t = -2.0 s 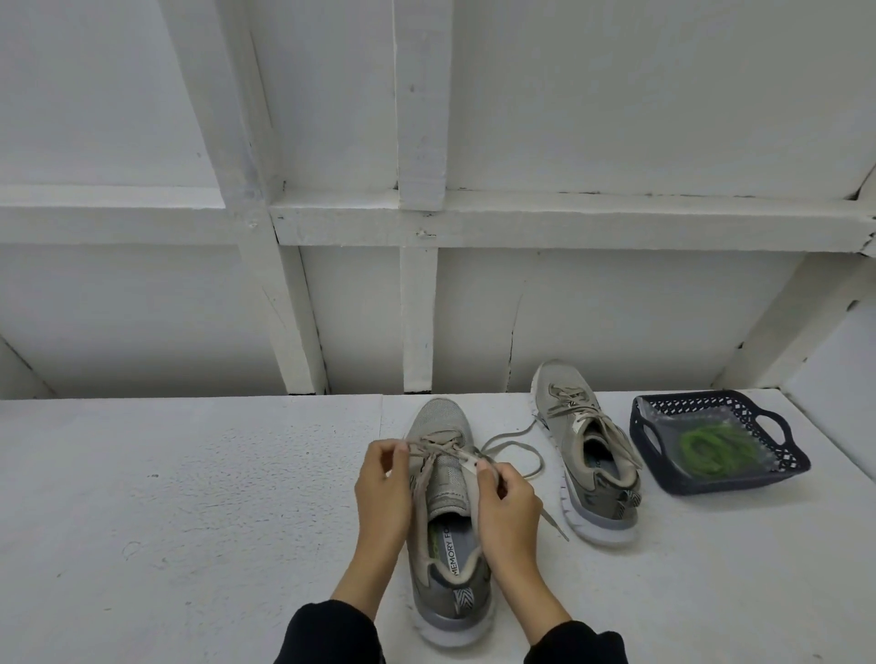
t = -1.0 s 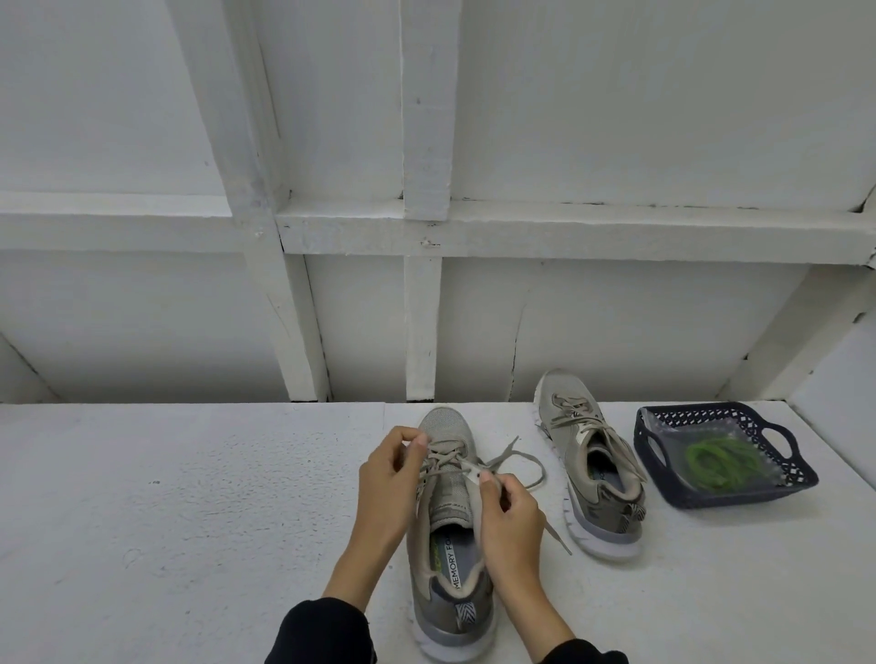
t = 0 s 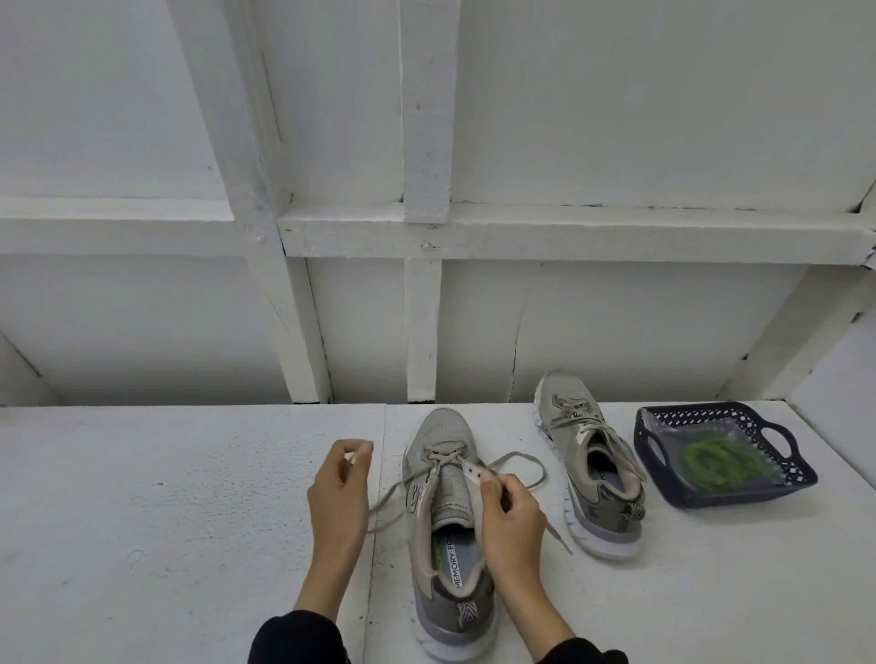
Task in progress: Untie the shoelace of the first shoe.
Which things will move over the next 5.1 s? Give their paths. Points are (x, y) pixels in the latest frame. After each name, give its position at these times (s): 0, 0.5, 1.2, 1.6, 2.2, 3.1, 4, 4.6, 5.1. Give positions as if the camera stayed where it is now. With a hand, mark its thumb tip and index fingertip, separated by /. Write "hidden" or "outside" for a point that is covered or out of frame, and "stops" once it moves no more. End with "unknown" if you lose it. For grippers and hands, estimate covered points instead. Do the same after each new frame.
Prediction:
grey shoelace: (442, 463) (447, 459) (443, 456) (428, 464) (430, 462) (434, 457) (471, 450) (453, 448) (466, 449)
left hand: (367, 444)/(375, 455) (439, 468)/(433, 460) (417, 463)/(424, 465) (412, 471)/(424, 475) (414, 469)/(423, 467) (413, 470)/(426, 472) (413, 465)/(426, 464) (416, 457)/(427, 462) (447, 446)/(454, 425)
right hand: (486, 471)/(483, 503) (466, 465)/(469, 476) (458, 447)/(456, 439) (434, 454)/(428, 456) (436, 452)/(429, 439) (438, 444)/(439, 458) (503, 414)/(495, 422) (454, 450)/(468, 459) (486, 466)/(493, 488)

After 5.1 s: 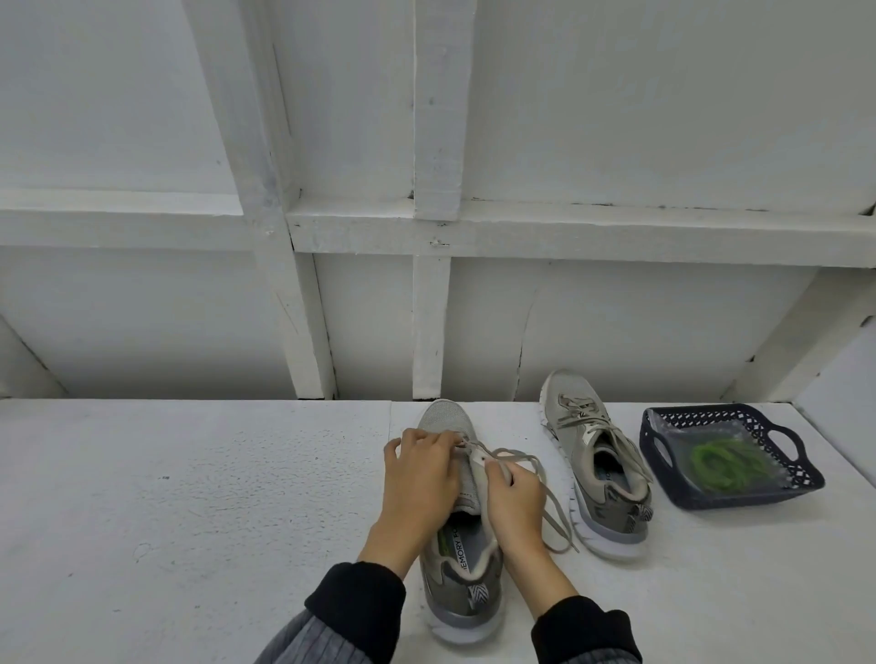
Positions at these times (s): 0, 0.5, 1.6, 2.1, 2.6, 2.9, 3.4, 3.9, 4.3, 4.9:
grey shoelace: (472, 448) (457, 442) (465, 445) (448, 443) (446, 443) (445, 445) (449, 443) (446, 442) (432, 448) (436, 444)
left hand: (454, 444)/(461, 424) (415, 429)/(414, 424) (459, 451)/(459, 454) (390, 427)/(399, 435) (407, 446)/(401, 475) (396, 463)/(394, 469) (421, 452)/(425, 456) (421, 450)/(424, 453) (419, 459)/(425, 457) (417, 457)/(425, 455)
right hand: (492, 465)/(500, 488) (493, 464)/(506, 488) (491, 459)/(488, 466) (491, 460)/(488, 468) (491, 461)/(489, 464) (491, 461)/(487, 464) (475, 439)/(476, 449) (475, 422)/(471, 423) (443, 445)/(441, 445) (465, 417)/(446, 404)

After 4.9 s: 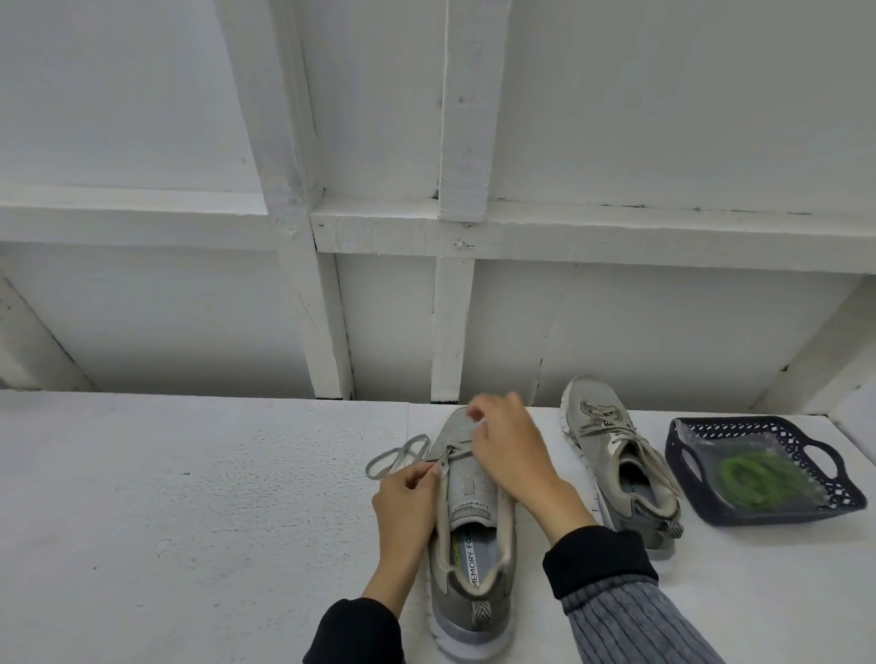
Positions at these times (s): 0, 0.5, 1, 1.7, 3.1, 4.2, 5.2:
grey shoelace: (456, 449) (457, 448) (452, 453) (465, 443) (488, 450) (487, 448) (473, 444)
left hand: (437, 462)/(445, 460) (434, 462)/(444, 461) (435, 462)/(445, 464) (435, 461)/(444, 462) (470, 449)/(474, 434) (482, 435)/(479, 433) (443, 411)/(455, 430)
right hand: (486, 423)/(467, 409) (473, 422)/(466, 429) (455, 448)/(458, 453) (462, 431)/(473, 451) (506, 464)/(503, 484) (505, 462)/(496, 466) (506, 462)/(497, 464)

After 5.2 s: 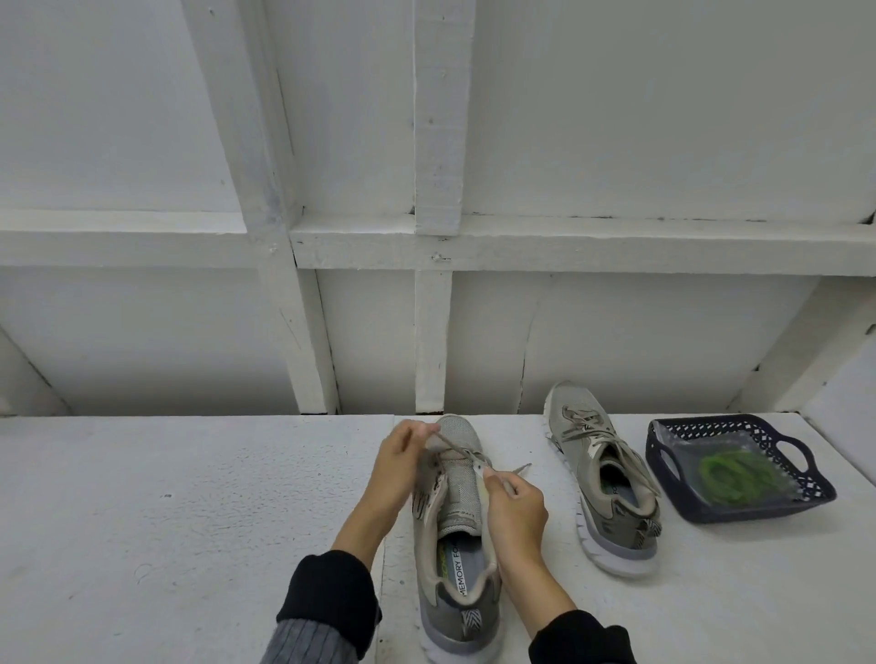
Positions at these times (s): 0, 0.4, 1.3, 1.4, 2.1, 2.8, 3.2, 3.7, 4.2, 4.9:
grey shoelace: (456, 452) (422, 465) (410, 455) (387, 466) (361, 478) (411, 458) (362, 478) (381, 486) (361, 481) (361, 481)
left hand: (425, 420)/(438, 439) (359, 454)/(364, 470) (363, 453)/(375, 454) (338, 464)/(343, 462) (426, 452)/(428, 457) (413, 447)/(415, 444) (421, 453)/(422, 463) (347, 460)/(353, 467) (423, 447)/(426, 456) (406, 454)/(408, 455)

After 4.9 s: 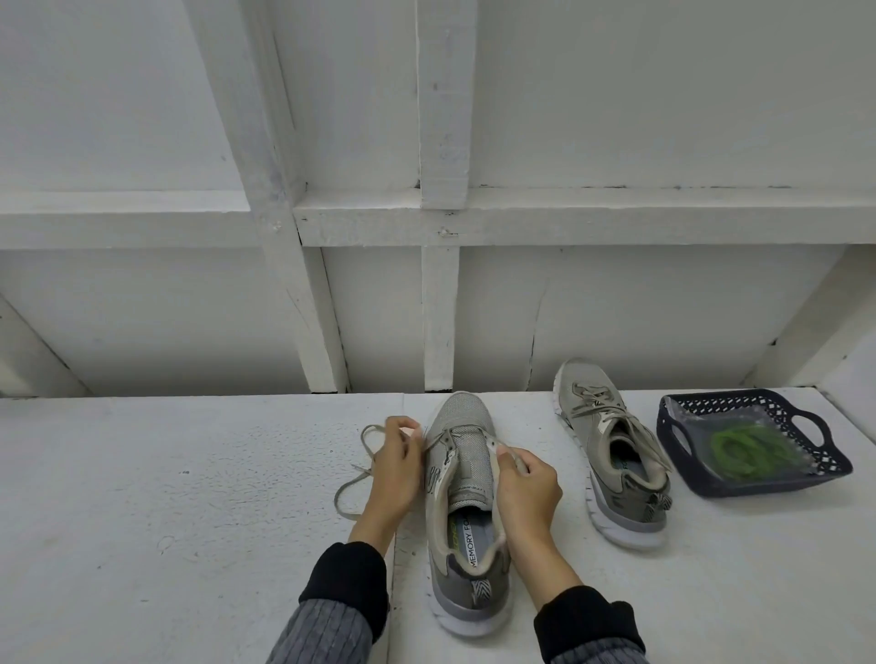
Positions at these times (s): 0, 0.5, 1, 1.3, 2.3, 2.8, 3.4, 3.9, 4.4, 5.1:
grey sneaker: (465, 513) (467, 513) (500, 489) (485, 496) (502, 492) stops
grey shoelace: (372, 457) (368, 460) (388, 471) (375, 477) (364, 454) (454, 437) (498, 434) (466, 409) (454, 401) (554, 401)
left hand: (416, 431)/(418, 432) (435, 424)/(438, 430) (356, 436)/(361, 442) (313, 469)/(319, 470) (336, 439)/(349, 440) (466, 406)/(474, 419) (494, 430)/(495, 465) (438, 369)/(440, 407) (415, 346)/(440, 367) (488, 427)/(485, 405)
right hand: (504, 446)/(494, 452) (504, 446)/(493, 449) (533, 425)/(532, 452) (479, 415)/(473, 417) (388, 408)/(383, 405) (484, 389)/(487, 373) (523, 414)/(517, 412) (538, 433)/(537, 394) (447, 446)/(443, 413) (576, 353)/(553, 400)

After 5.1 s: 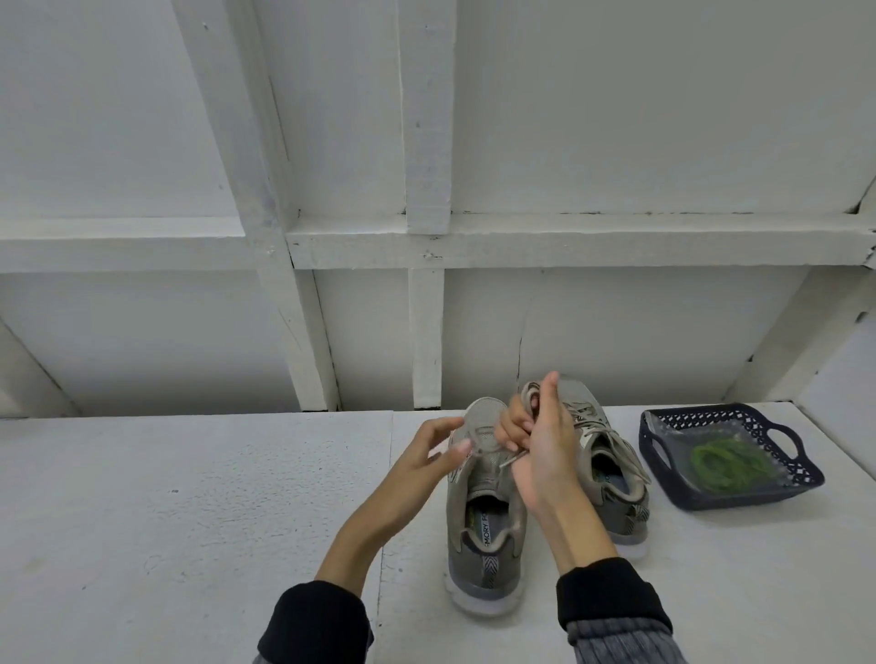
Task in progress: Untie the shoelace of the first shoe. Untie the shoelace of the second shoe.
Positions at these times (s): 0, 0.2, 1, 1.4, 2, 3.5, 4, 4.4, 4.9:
grey sneaker: (486, 507) (486, 507) (486, 507) (486, 507) (486, 507) (368, 493) (319, 510) stops
grey sneaker: (604, 465) (604, 465) (604, 465) (604, 465) (604, 465) (516, 477) (486, 508) stops
grey shoelace: (527, 413) (517, 401) (466, 415) (530, 421) (808, 565) (782, 580) stops
left hand: (469, 441)/(468, 420) (512, 463)/(502, 419) (439, 402)/(465, 406) (522, 419)/(525, 417) (787, 571)/(804, 556) (388, 553)/(377, 528) (408, 488)/(404, 475) (473, 474)/(471, 463) (474, 488)/(478, 468)
right hand: (551, 368)/(531, 414) (530, 371)/(498, 377) (498, 423)/(486, 425) (608, 460)/(602, 449) outside (506, 533)/(501, 506) (493, 497)/(487, 490) (498, 486)/(509, 477) (495, 505)/(493, 512)

